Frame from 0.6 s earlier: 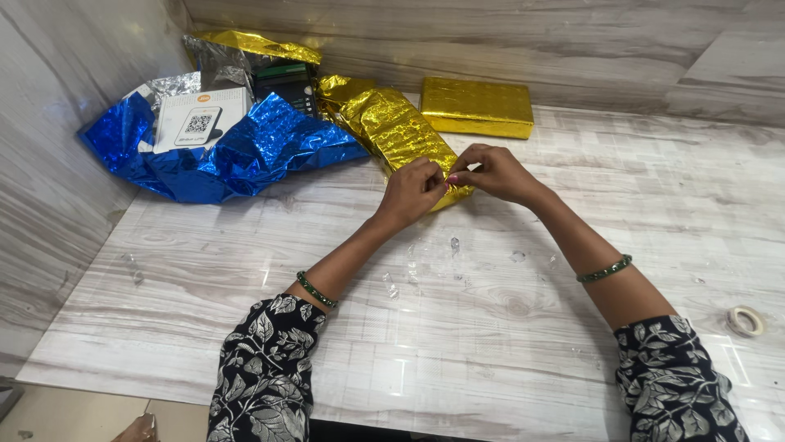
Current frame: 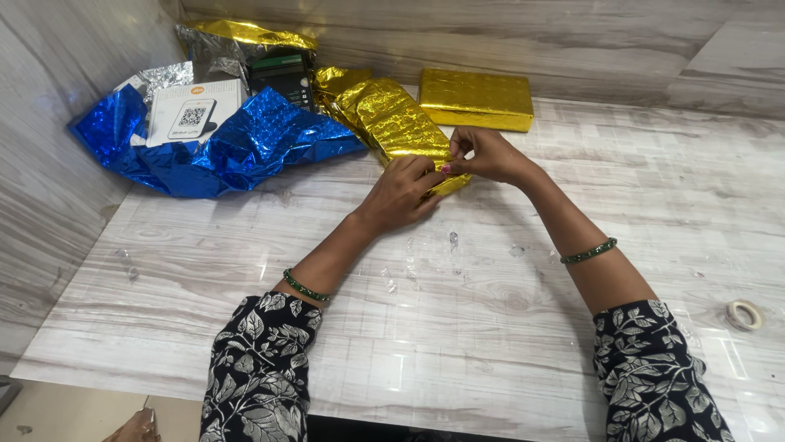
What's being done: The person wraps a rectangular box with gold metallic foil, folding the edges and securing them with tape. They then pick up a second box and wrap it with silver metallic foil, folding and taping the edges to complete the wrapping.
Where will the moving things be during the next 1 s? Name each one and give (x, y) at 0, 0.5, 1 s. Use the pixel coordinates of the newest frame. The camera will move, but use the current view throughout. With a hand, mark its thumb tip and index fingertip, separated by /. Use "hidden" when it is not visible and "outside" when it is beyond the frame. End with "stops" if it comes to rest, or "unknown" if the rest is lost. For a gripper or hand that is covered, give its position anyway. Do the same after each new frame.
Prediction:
right hand: (445, 172)/(456, 159) (452, 164)/(451, 151) (435, 265)/(433, 243)

